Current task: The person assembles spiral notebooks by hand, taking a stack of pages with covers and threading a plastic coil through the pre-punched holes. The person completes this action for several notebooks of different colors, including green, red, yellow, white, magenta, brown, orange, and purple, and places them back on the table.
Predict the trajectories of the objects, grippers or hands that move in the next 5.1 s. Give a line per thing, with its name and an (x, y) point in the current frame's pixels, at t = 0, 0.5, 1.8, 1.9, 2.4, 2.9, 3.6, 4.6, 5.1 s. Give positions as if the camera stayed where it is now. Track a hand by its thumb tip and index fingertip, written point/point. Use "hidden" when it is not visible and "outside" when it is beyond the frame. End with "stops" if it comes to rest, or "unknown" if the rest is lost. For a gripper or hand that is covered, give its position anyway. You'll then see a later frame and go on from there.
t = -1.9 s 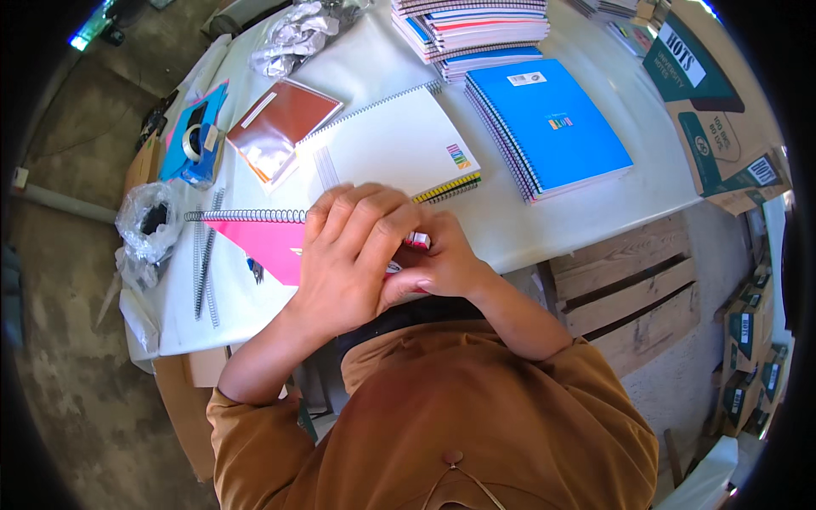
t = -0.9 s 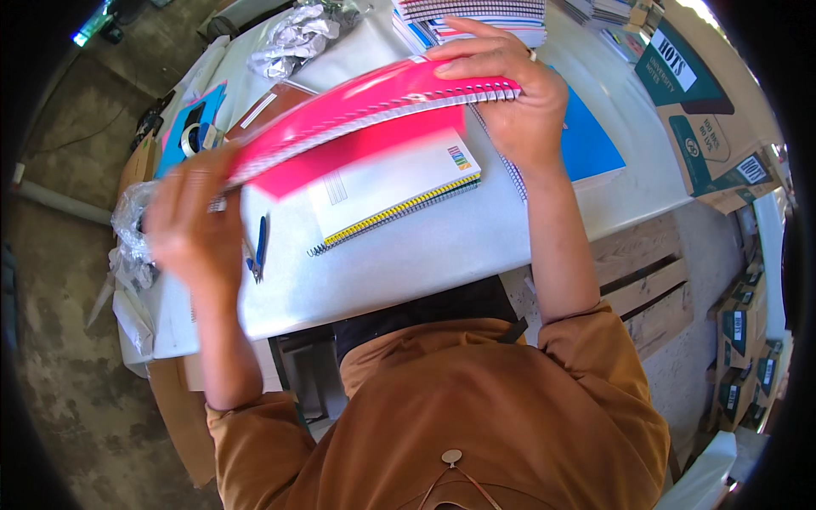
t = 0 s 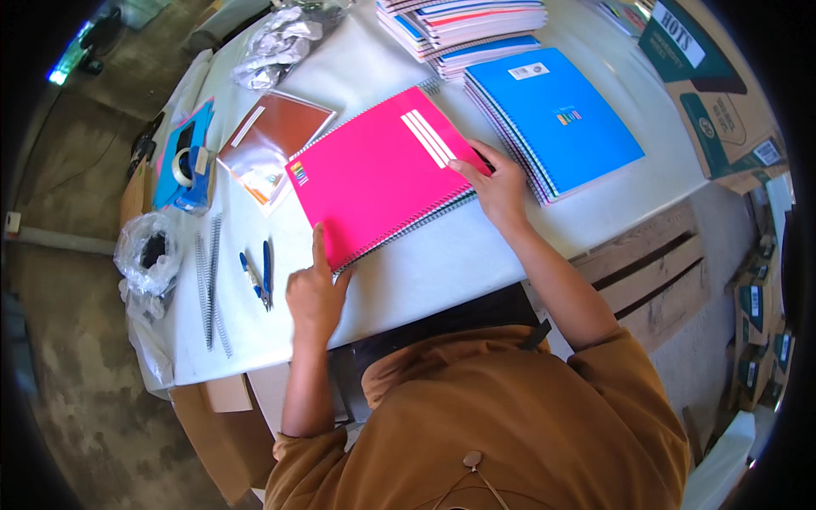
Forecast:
brown notebook: (273, 142) (273, 133) (355, 301) (348, 284) (341, 301) (357, 273) (356, 262) (363, 285) (360, 294)
black spiral coil: (212, 280) (212, 280) (212, 280) (212, 280) (212, 280) (209, 281) (173, 350) (172, 395) (172, 397)
left hand: (356, 271)/(317, 230) (282, 183)/(277, 165) (301, 325)/(285, 315) (312, 319)/(301, 299) (219, 274)/(215, 267) (214, 261)/(210, 267) (211, 303)/(227, 302) (238, 333)/(225, 315) (222, 315)/(215, 294)
right hand: (452, 164)/(468, 141) (465, 164)/(473, 137) (412, 281)/(399, 245) (417, 277)/(406, 247) (427, 282)/(406, 265) (442, 255)/(431, 234) (438, 244)/(432, 226) (454, 259)/(447, 240) (450, 272)/(441, 253)

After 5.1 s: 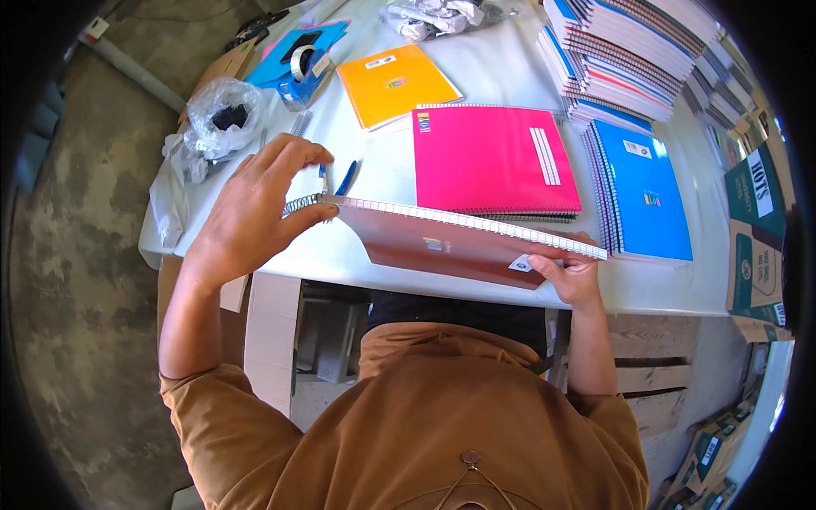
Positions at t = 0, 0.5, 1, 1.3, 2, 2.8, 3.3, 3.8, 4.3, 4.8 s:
brown notebook: (449, 242) (453, 243) (454, 247) (441, 265) (443, 265) (445, 277) (448, 246) (441, 242) (430, 261) (435, 243)
black spiral coil: (297, 204) (322, 186) (325, 182) (299, 200) (275, 188) (345, 231) (404, 163) (363, 157) (392, 208) (424, 199)
left hand: (321, 189)/(327, 166) (321, 192)/(321, 170) (355, 210)/(345, 157) (361, 235)/(266, 181) (398, 268)/(318, 175) (343, 272)/(271, 184) (470, 191)/(401, 142) (462, 325)/(441, 219) (471, 307)/(435, 250) (480, 360)/(497, 292)
right hand: (528, 262)/(528, 244) (526, 266)/(519, 237) (533, 297)/(517, 250) (503, 292)/(500, 262) (492, 292)/(489, 262) (482, 293)/(479, 264) (500, 260)/(493, 227) (498, 267)/(491, 237) (473, 292)/(466, 261) (482, 285)/(482, 251)

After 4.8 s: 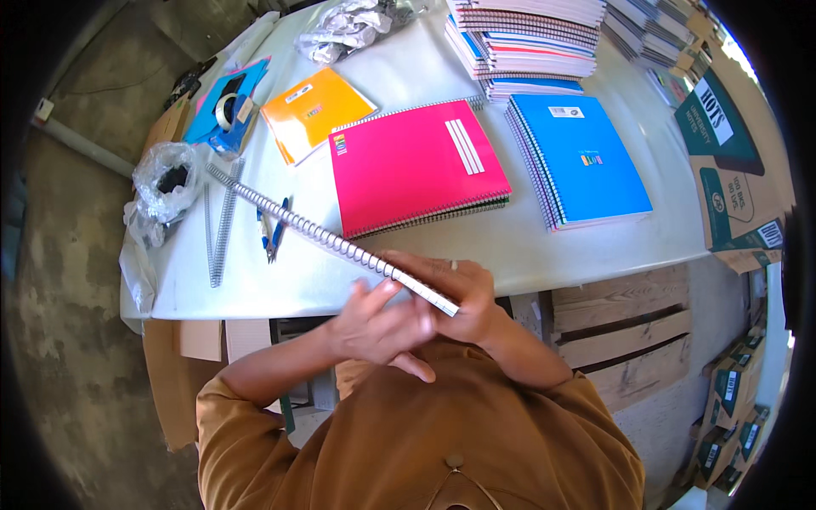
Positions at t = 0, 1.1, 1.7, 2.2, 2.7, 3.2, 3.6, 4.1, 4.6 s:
brown notebook: (357, 259) (326, 218) (358, 238) (432, 129) (421, 155) (413, 148) stops
orange notebook: (315, 112) (315, 112) (315, 112) (315, 112) (315, 112) (317, 104) (317, 103) (307, 110) (291, 77)
black spiral coil: (306, 227) (320, 193) (324, 203) (400, 74) (412, 104) stops
left hand: (428, 363)/(419, 295) (450, 258)/(435, 198) (321, 189)/(263, 153) (405, 197)/(408, 173) (312, 177)/(308, 177) (302, 141)/(300, 138) (305, 145)/(305, 135) (291, 160)/(288, 148) (239, 100)/(235, 90)
right hand: (405, 290)/(391, 258) (409, 243)/(403, 215) (401, 228)/(399, 188) (548, 157)/(517, 134) (510, 146)/(512, 145) (497, 160)/(499, 157) (492, 163)/(494, 159) (490, 166)/(491, 161) (491, 173)/(493, 158)

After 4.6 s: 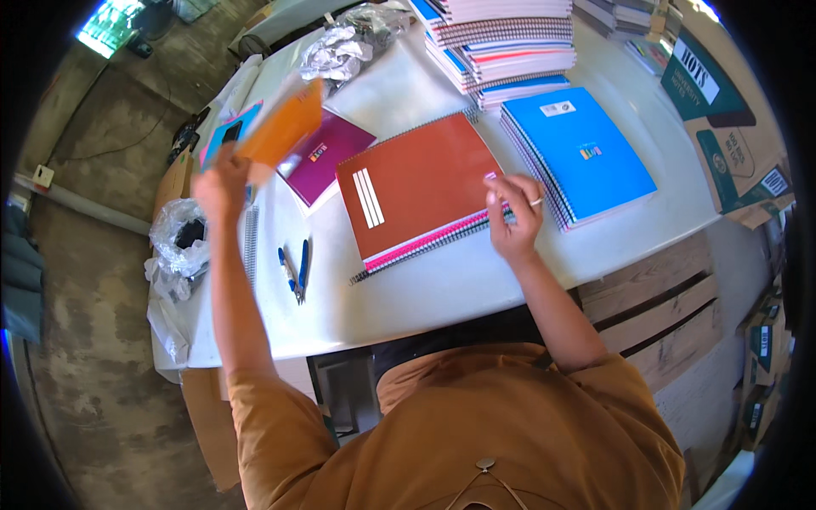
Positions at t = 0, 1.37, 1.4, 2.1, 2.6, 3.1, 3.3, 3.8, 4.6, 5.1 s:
orange notebook: (281, 130) (389, 274) (387, 275) (384, 268) (392, 271) (378, 272) (394, 260) (391, 261) (391, 264) (391, 274)
black spiral coil: hidden (249, 277) (249, 277) (246, 239) (276, 253) (251, 220) (250, 242) (274, 263) (256, 295) (269, 269)
black spiral coil: hidden hidden hidden hidden (242, 250) (237, 298) stops
left hand: (236, 162)/(230, 152) (351, 307)/(348, 294) (352, 308)/(350, 295) (240, 260)/(236, 266) (262, 258)/(252, 266) (251, 232)/(248, 232) (252, 257)/(267, 237) (261, 267)/(280, 289) (264, 262)/(274, 278) (283, 274)/(277, 251)
right hand: (491, 193)/(490, 178) (454, 273)/(453, 243) (454, 275)/(452, 245) (473, 241)/(462, 217) (481, 246)/(472, 218) (467, 248)/(456, 221) (482, 241)/(474, 212) (480, 241)/(470, 212) (482, 241)/(469, 219) (477, 251)/(469, 229)

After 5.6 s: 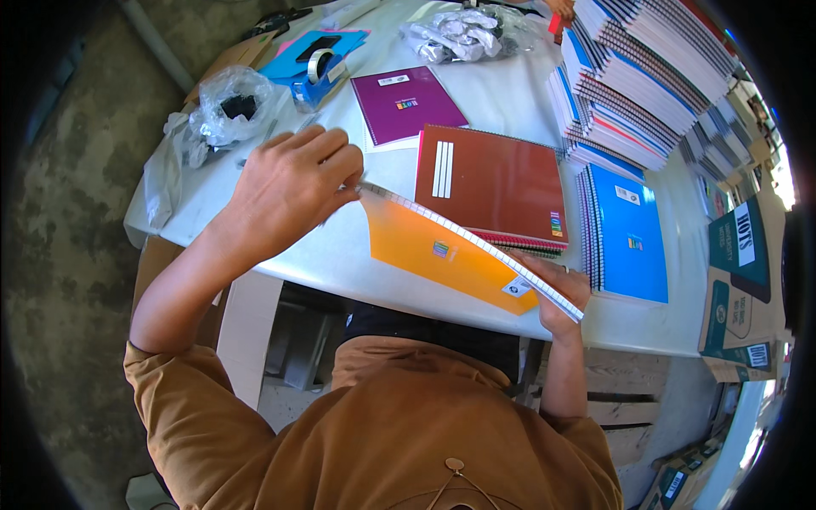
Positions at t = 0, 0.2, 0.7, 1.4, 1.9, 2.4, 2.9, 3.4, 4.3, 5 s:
orange notebook: (455, 252) (449, 256) (452, 259) (448, 265) (433, 275) (518, 268) (464, 259) (342, 288) (359, 291) (359, 290)
black spiral coil: (357, 186) (347, 197) (349, 192) (320, 172) (289, 167) (443, 95) (331, 116) (228, 254) (258, 262) (253, 265)
black spiral coil: (258, 190) (258, 190) (258, 190) (258, 190) (258, 190) (278, 160) (160, 219) hidden hidden hidden
left hand: (346, 202)/(353, 178) (329, 225)/(341, 193) (350, 193)/(356, 172) (391, 307)/(375, 229) (372, 249)/(303, 168) (284, 177)/(270, 176) (180, 277)/(194, 271) outside outside outside
right hand: (528, 287)/(522, 255) (525, 292)/(518, 262) (520, 294)/(524, 279) (508, 297)/(508, 276) (497, 315)/(494, 297) (590, 312)/(607, 283) (545, 290)/(549, 253) (409, 269)/(406, 245) (409, 274)/(408, 263) (408, 270)/(407, 258)

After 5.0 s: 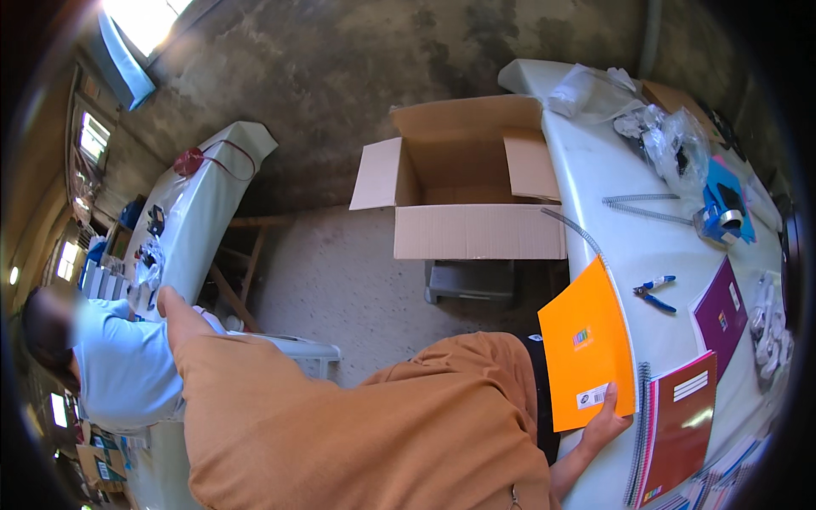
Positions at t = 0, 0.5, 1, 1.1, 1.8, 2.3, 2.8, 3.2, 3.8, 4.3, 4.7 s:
orange notebook: (587, 344) (586, 346) (585, 345) (586, 347) (609, 355) (649, 405) (652, 403) (639, 406) (639, 407) (644, 423) (650, 417)
black spiral coil: (580, 232) (579, 232) (578, 231) (582, 234) (614, 232) (696, 312) (692, 307) (688, 283) (687, 301) (695, 309) (695, 296)
left hand: (172, 286)/(176, 290) (169, 291)/(172, 294) (168, 298)/(172, 300) (169, 297)/(172, 299) (218, 157)/(215, 152) (687, 304)/(703, 312) (686, 311)/(703, 306) (649, 343)/(714, 253) (636, 368)/(695, 311) (632, 389)/(687, 345) (696, 186)/(688, 179)
right hand: (614, 386)/(621, 380) (615, 385)/(621, 380) (613, 387)/(620, 380) (613, 389)/(620, 382) (621, 407)/(632, 395) (636, 464)/(651, 457) (631, 462)/(652, 453) (621, 462)/(638, 452) (619, 461)/(637, 454) (626, 469)/(647, 462) (628, 487)/(642, 478)

